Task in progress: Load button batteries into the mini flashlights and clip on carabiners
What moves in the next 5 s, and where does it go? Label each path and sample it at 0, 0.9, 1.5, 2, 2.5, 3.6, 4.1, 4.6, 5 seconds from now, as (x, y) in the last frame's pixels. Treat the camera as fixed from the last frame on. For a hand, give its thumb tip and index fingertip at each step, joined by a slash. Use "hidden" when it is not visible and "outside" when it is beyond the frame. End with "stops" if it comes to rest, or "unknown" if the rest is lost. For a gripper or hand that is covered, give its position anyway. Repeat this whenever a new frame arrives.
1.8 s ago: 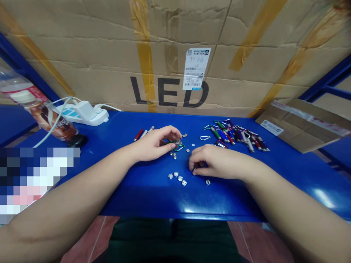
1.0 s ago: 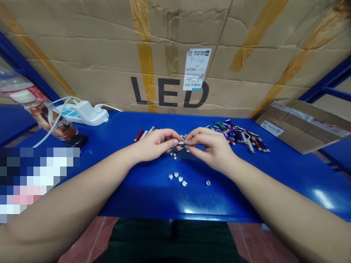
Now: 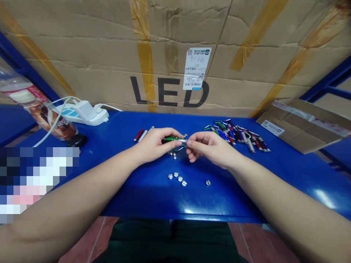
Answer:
green mini flashlight: (172, 140) (175, 144) (170, 141) (170, 137) (166, 131) (172, 136) (198, 141) (230, 144) (246, 146)
green carabiner: (179, 149) (179, 149) (179, 149) (179, 149) (177, 148) (181, 130) (211, 127) (232, 130) (244, 132)
silver flashlight end cap: (184, 141) (184, 144) (183, 141) (182, 137) (174, 130) (178, 136) (204, 135) hidden hidden
left hand: (183, 143)/(183, 139) (183, 147)/(181, 147) (184, 141)/(179, 146) (179, 137)/(177, 139) (171, 131)/(174, 129) (175, 135)/(178, 135) (166, 124)/(164, 129) (151, 114)/(149, 120) (149, 116)/(146, 119)
right hand: (184, 143)/(187, 148) (182, 144)/(187, 151) (184, 143)/(187, 148) (185, 138)/(186, 145) (180, 147)/(178, 146) (182, 138)/(187, 136) (218, 120)/(213, 121) unknown

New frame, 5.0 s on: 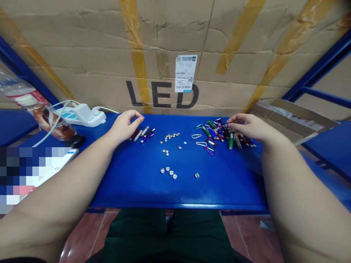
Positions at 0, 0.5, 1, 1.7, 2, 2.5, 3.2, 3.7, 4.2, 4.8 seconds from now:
green mini flashlight: (231, 142) (225, 134) stops
black mini flashlight: (144, 131) (144, 131) (144, 132) (158, 134) (161, 137) (165, 139) stops
silver button battery: (180, 148) (180, 148) (180, 148) (179, 149) (180, 142) (175, 139) (175, 140) (174, 140) (168, 140) hidden
left hand: (143, 117)/(141, 120) (142, 125)/(141, 122) (152, 135)/(148, 133) (162, 136)/(159, 133) (166, 140)/(165, 138) (168, 143)/(168, 140) (170, 144)/(169, 142) (169, 143)/(169, 141) (167, 141)/(169, 138) (172, 145)/(171, 140)
right hand: (226, 126)/(226, 125) (225, 123)/(227, 122) (205, 130)/(207, 130) (181, 149)/(178, 150) (180, 142)/(181, 143) (178, 140)/(176, 141) (178, 139)/(177, 142) (177, 139)/(176, 142) (182, 138)/(179, 136) (183, 138)/(180, 137)

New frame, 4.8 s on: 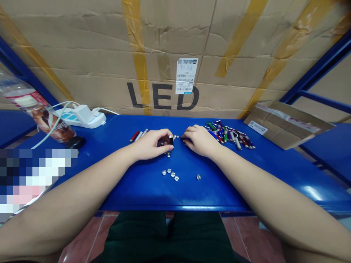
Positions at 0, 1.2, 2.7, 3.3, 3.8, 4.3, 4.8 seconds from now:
black mini flashlight: (166, 142) (168, 144) (156, 127) (159, 130) (166, 141) stops
silver button battery: (184, 143) (175, 144) hidden hidden hidden hidden hidden
left hand: (174, 147)/(173, 142) (173, 149)/(174, 146) (159, 134)/(158, 125) (160, 137)/(161, 127) (167, 147)/(171, 143) (167, 148)/(171, 144) (165, 144)/(170, 143)
right hand: (184, 140)/(181, 138) (178, 146)/(176, 148) (188, 203)/(189, 186) (201, 211)/(197, 215) (180, 150)/(179, 153) (172, 145)/(169, 146) (198, 168)/(196, 162)

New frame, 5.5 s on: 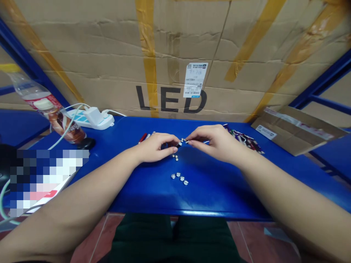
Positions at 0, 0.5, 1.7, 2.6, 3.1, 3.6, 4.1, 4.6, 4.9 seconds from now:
silver flashlight end cap: (186, 141) (184, 144) (190, 140) hidden hidden hidden hidden (183, 148) (183, 148)
right hand: (190, 144)/(187, 145) (187, 145)/(185, 147) (194, 141)/(191, 144) (182, 164)/(181, 167) (185, 150)/(187, 153) (185, 153)/(186, 157) (191, 155)/(188, 156) (186, 149)/(184, 150) (186, 150)/(187, 153)

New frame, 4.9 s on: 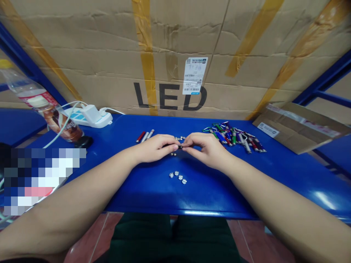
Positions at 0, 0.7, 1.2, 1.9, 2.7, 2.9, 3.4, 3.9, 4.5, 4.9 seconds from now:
left hand: (179, 147)/(182, 150) (180, 145)/(183, 146) (181, 146)/(186, 144) (181, 147)/(186, 145) (181, 148)/(185, 148) (181, 146)/(184, 146) (181, 148)/(184, 148) (180, 148)/(180, 149) (181, 150)/(182, 150) (178, 145)/(180, 142)
right hand: (184, 148)/(185, 151) (182, 142)/(187, 143) (181, 141)/(185, 148) (181, 140)/(188, 152) (181, 144)/(187, 153) (183, 145)/(185, 151) (180, 143)/(187, 151) (182, 145)/(185, 154) (184, 145)/(190, 156) (220, 147)/(215, 146)

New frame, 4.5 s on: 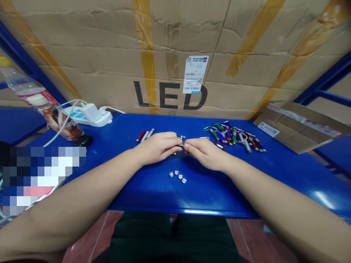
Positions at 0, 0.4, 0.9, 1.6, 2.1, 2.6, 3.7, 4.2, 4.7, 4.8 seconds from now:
black mini flashlight: (175, 145) (172, 142) (170, 143) (171, 143) (172, 141) (172, 139) (203, 126) (209, 131) (211, 134) (211, 135)
black carabiner: hidden (217, 148) (205, 146) (194, 137) (185, 135) (185, 133) (214, 120) (209, 123) hidden hidden
silver carabiner: hidden (209, 147) (201, 147) (196, 149) stops
silver mini flashlight: (144, 137) (144, 137) (144, 137) (144, 137) (144, 137) (144, 137) hidden hidden (149, 132) (150, 132)
silver flashlight end cap: (183, 145) (179, 142) (178, 142) (179, 143) (180, 139) (180, 138) (208, 124) hidden hidden hidden
left hand: (182, 149)/(182, 149) (178, 144)/(180, 141) (178, 145)/(179, 142) (179, 145)/(180, 143) (180, 143)/(179, 141) (181, 141)/(180, 140) (169, 135)/(172, 132) (154, 126)/(156, 122) (151, 132)/(153, 131) (152, 134)/(153, 131)
right hand: (184, 144)/(190, 155) (221, 147)/(215, 146) (212, 152)/(204, 150) (195, 139)/(199, 135) (185, 141)/(187, 136) (184, 141)/(190, 137) (213, 117)/(216, 117) (208, 123)/(205, 123) (211, 129)/(207, 125) (215, 127)/(210, 123)

